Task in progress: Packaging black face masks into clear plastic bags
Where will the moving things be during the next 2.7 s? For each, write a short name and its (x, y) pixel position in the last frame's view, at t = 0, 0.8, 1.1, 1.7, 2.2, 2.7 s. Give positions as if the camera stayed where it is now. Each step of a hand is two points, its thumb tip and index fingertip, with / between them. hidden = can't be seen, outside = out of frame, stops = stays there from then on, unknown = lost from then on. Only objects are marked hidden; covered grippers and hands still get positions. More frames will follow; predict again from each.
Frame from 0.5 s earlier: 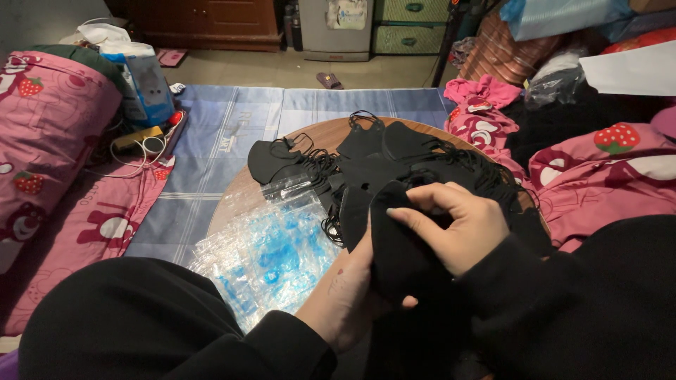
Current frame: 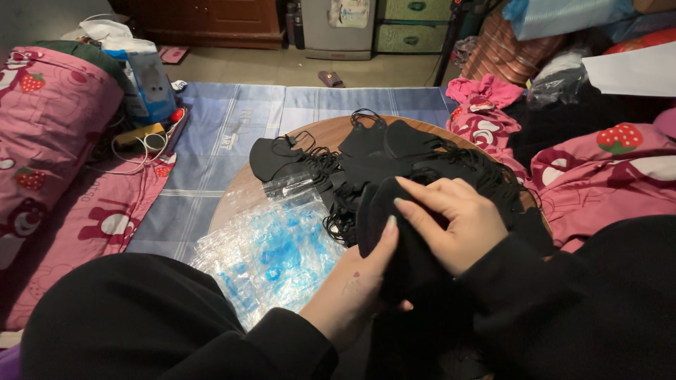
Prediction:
left hand: (392, 221)/(418, 254) (395, 230)/(410, 265) (400, 247)/(404, 275) (392, 257)/(400, 279) (390, 256)/(396, 280) (387, 270)/(393, 287)
right hand: (406, 210)/(400, 185) (400, 218)/(391, 196) (388, 231)/(386, 175) (384, 245)/(372, 213) (383, 247)/(371, 208) (382, 252)/(368, 214)

